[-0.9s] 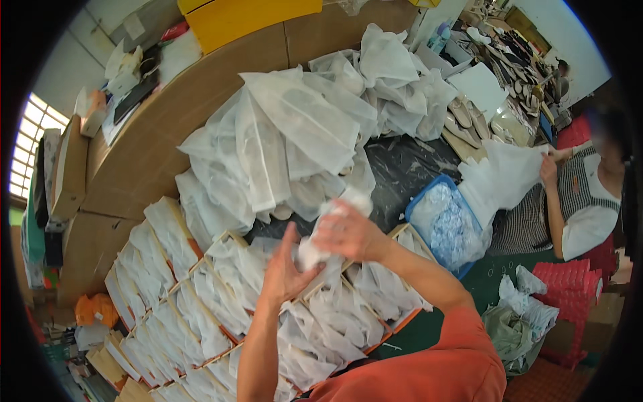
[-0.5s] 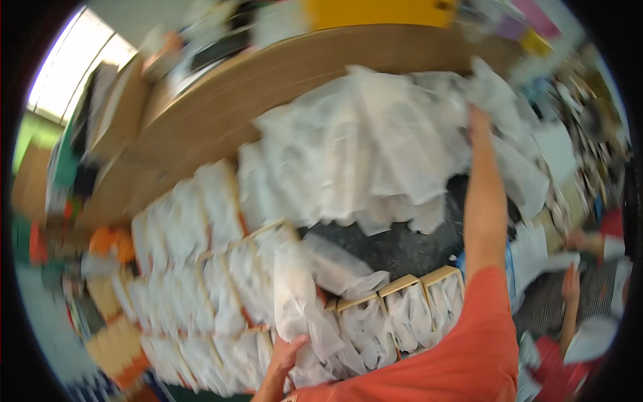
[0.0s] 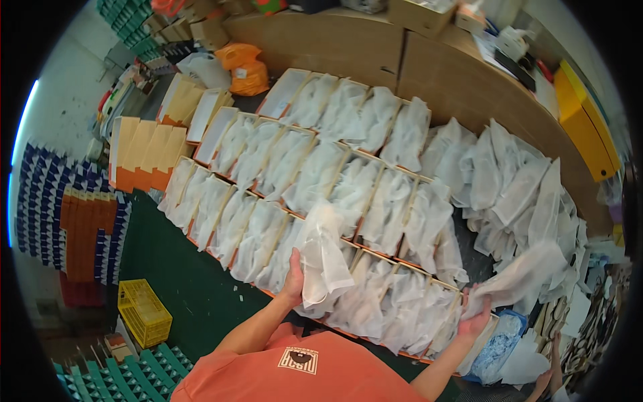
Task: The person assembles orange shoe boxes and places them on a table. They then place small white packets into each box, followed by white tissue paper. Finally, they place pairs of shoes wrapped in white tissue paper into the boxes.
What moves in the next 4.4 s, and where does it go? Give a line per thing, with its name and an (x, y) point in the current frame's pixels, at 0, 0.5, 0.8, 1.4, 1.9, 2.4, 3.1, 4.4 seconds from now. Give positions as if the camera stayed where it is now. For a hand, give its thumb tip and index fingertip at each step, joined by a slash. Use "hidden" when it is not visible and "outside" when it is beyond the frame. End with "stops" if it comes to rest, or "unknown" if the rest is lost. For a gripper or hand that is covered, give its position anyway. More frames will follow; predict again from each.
shoe wrapped in white tissue: (323, 255) (264, 140) (273, 90) hidden hidden hidden hidden hidden
shoe wrapped in white tissue: (516, 278) (319, 151) (282, 85) (287, 91) stops
shoe wrapped in white tissue: hidden hidden hidden (495, 244) (446, 247) (370, 265) (232, 226) (190, 132)
shoe wrapped in white tissue: hidden hidden hidden (533, 287) (533, 287) (533, 287) (336, 234) (195, 128)
orange and tan shoe box: (205, 115) (205, 115) (205, 115) (205, 115) (205, 115) (205, 115) (205, 115) (184, 100)
left hand: (296, 247)/(324, 248) (254, 134)/(253, 134) (280, 101)/(273, 88) (291, 205)/(292, 191) (450, 246)/(446, 249) (358, 261)/(361, 266) (219, 223)/(239, 221) (188, 139)/(190, 128)
right hand: (491, 297)/(487, 285) (324, 157)/(327, 161) (238, 147)/(245, 122) (481, 248)/(489, 249) (470, 285)/(471, 276) (522, 296)/(520, 290) (350, 251)/(337, 241) (245, 233)/(255, 224)

